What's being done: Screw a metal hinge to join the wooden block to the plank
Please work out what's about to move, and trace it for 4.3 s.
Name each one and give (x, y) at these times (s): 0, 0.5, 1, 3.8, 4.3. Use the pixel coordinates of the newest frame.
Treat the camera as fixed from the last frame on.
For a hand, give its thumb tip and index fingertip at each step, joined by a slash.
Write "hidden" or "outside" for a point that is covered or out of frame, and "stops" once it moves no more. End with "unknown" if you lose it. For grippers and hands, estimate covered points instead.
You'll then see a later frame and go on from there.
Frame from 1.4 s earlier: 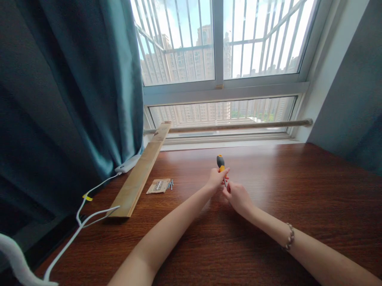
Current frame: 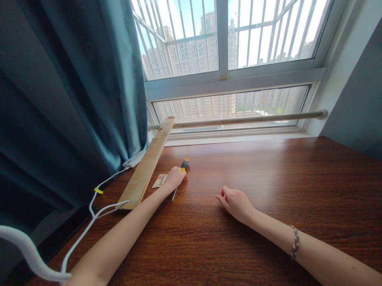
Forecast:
left hand: (184, 172)/(183, 174) (186, 172)/(182, 172) (184, 173)/(181, 171) (216, 225)/(223, 219) (218, 225)/(223, 217)

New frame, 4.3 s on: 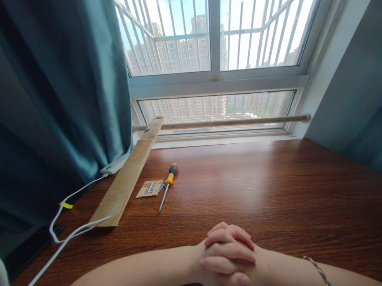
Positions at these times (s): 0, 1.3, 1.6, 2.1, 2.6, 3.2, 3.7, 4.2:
left hand: (212, 238)/(218, 227) (219, 232)/(214, 223) (217, 233)/(214, 225) (219, 234)/(217, 222) (218, 234)/(214, 221) (217, 236)/(214, 222) (239, 246)/(247, 230) (232, 235)/(224, 196)
right hand: (223, 250)/(230, 252) (228, 252)/(226, 264) (229, 251)/(222, 262) (226, 256)/(221, 260) (226, 258)/(211, 256) (222, 279)/(209, 250) (219, 274)/(202, 227) (223, 250)/(222, 202)

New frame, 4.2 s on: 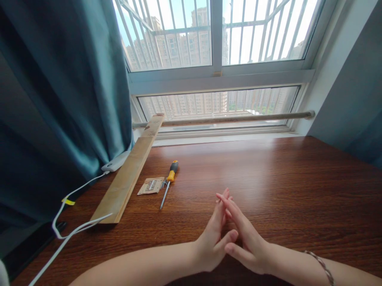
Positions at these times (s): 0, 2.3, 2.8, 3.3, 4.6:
right hand: (225, 249)/(224, 201) outside/(208, 245) outside/(208, 245) (223, 266)/(208, 231) (220, 244)/(210, 222)

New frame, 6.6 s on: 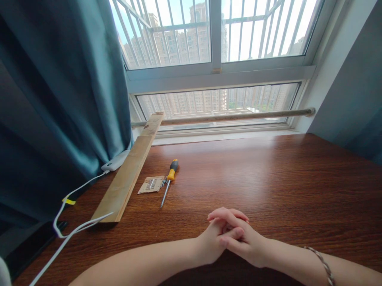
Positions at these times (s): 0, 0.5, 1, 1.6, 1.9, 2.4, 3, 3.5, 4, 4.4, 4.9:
long wooden plank: (135, 158) (135, 158) (135, 158) (135, 158) (135, 158) (136, 159) (162, 152) (232, 165) (250, 161) (253, 159) (254, 161)
left hand: (245, 232)/(248, 223) (244, 232)/(247, 223) (244, 235)/(246, 219) (200, 207)/(204, 195) (146, 180)/(145, 171) (119, 180)/(118, 186) (142, 183)/(146, 182) (233, 200)/(231, 191) (256, 194)/(250, 183) (256, 198)/(250, 185) (163, 184)/(164, 175)
right hand: (221, 242)/(210, 220) (221, 243)/(211, 221) (222, 245)/(212, 210) (219, 210)/(225, 224) (177, 212)/(177, 211) (125, 207)/(128, 199) (161, 185)/(161, 186) (242, 188)/(239, 193) (264, 184)/(263, 189) (269, 182)/(268, 187) (232, 193)/(244, 211)

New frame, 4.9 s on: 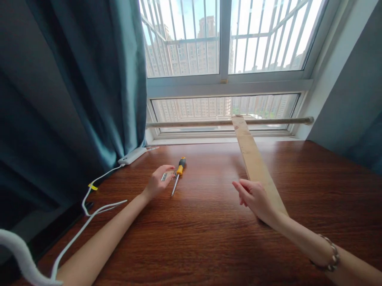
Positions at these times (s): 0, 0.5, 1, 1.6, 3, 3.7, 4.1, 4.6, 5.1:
yellow and black screwdriver: (179, 172) (179, 172) (179, 172) (179, 172) (192, 172) (199, 173) stops
small wooden block with metal hinge: (166, 176) (165, 177) (181, 179) (223, 181) (224, 181) (225, 181) (224, 181) (224, 174) (224, 174)
left hand: (174, 176)/(176, 169) (166, 183)/(163, 168) (184, 188)/(181, 169) (226, 186)/(224, 171) (195, 169)/(192, 171) (202, 169)/(198, 171) (189, 166)/(186, 169) (178, 177)/(176, 180) (177, 177)/(177, 178)
right hand: (234, 183)/(243, 198) (203, 204)/(210, 215) (210, 197)/(214, 206) (230, 191)/(224, 191) (233, 191)/(226, 188) (232, 192)/(227, 187) (232, 191)/(227, 184) (229, 190)/(224, 181) (229, 193)/(222, 184)

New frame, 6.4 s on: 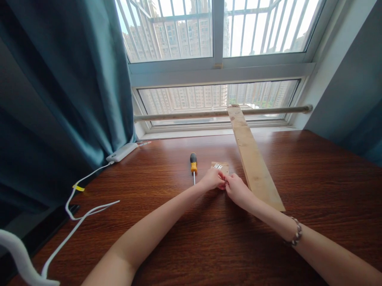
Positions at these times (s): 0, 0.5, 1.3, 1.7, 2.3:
left hand: (226, 185)/(227, 183) (227, 185)/(225, 182) (223, 187)/(221, 179) (219, 185)/(219, 179) (220, 182)/(221, 182)

